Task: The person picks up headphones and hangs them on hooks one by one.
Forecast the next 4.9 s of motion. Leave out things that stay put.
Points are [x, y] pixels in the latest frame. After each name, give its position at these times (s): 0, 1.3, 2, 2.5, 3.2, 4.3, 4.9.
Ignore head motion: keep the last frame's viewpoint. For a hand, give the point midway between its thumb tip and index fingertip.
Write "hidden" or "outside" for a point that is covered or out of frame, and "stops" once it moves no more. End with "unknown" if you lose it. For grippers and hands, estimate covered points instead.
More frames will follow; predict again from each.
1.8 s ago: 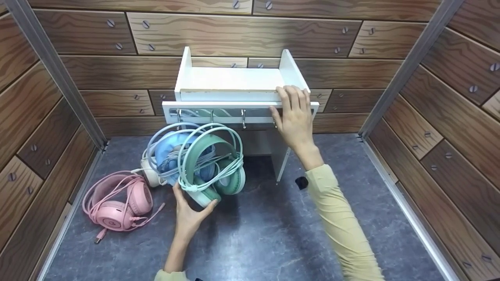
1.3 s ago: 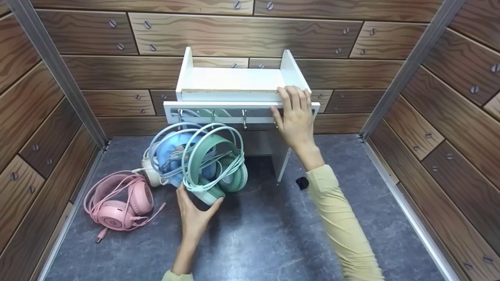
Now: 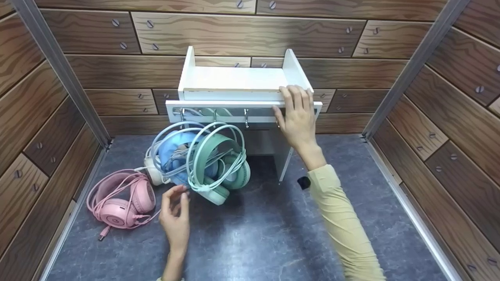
left hand: [193, 193] [118, 202] [116, 212] [122, 211] [122, 217] [120, 226] [127, 230]

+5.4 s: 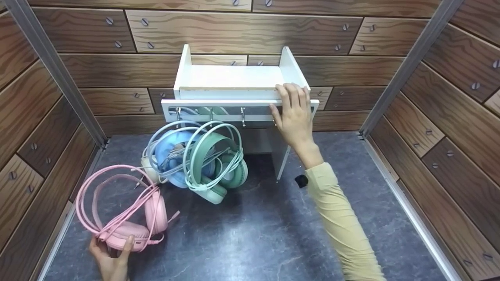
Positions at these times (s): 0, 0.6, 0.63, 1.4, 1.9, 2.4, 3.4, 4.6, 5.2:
pink headphones: [123, 208] [127, 212] [128, 212] [136, 213] [145, 212] [151, 212] [179, 212] [217, 204] [237, 194]
left hand: [126, 234] [130, 240] [131, 240] [135, 243] [143, 242] [148, 242] [172, 238] [205, 228] [224, 216]

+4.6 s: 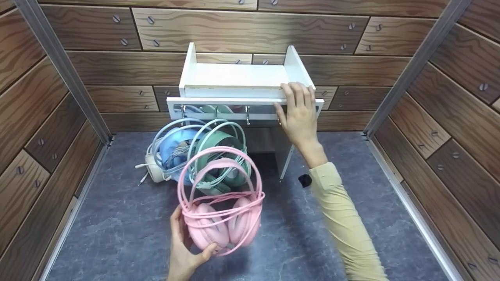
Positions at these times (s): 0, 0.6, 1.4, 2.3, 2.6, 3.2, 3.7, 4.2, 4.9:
pink headphones: [220, 202] [240, 192] [247, 171] [250, 167] [253, 166] [255, 164] stops
left hand: [209, 226] [227, 214] [237, 193] [248, 191] [251, 190] [252, 191] [251, 189] [239, 193] [200, 188]

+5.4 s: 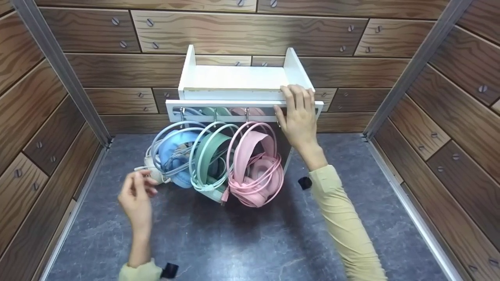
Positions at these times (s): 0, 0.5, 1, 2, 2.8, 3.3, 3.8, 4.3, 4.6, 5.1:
white headphones: [155, 169] [155, 169] [155, 169] [155, 166] [153, 168] [146, 170] [141, 178] [138, 185] [135, 191] [131, 197]
left hand: [156, 174] [145, 161] [148, 165] [164, 168] [164, 175] [154, 182] [147, 191] [141, 201] [137, 210] [133, 218]

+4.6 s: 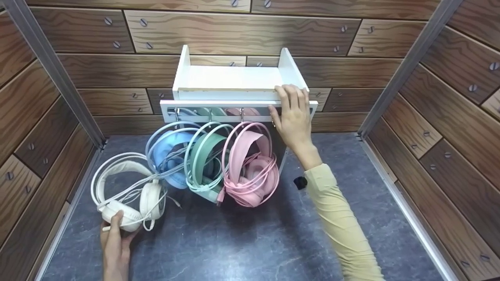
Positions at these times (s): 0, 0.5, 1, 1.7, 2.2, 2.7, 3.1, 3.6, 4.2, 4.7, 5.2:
white headphones: [129, 192] [126, 198] [121, 203] [119, 207] [122, 207] [137, 208] [148, 208] [160, 208] [180, 207] [203, 206] [214, 202]
left hand: [132, 211] [128, 220] [121, 228] [119, 235] [123, 238] [134, 241] [142, 242] [151, 242] [166, 235] [184, 229] [196, 224]

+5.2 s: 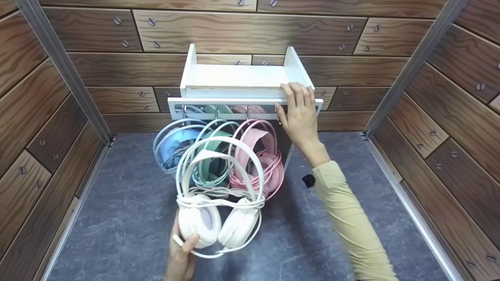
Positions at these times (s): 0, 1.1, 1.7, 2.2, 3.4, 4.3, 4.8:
white headphones: [220, 197] [263, 181] [278, 173] [290, 163] [301, 164] stops
left hand: [202, 219] [241, 199] [256, 191] [274, 184] [298, 184] stops
right hand: [285, 100] [313, 112] [328, 114] stops

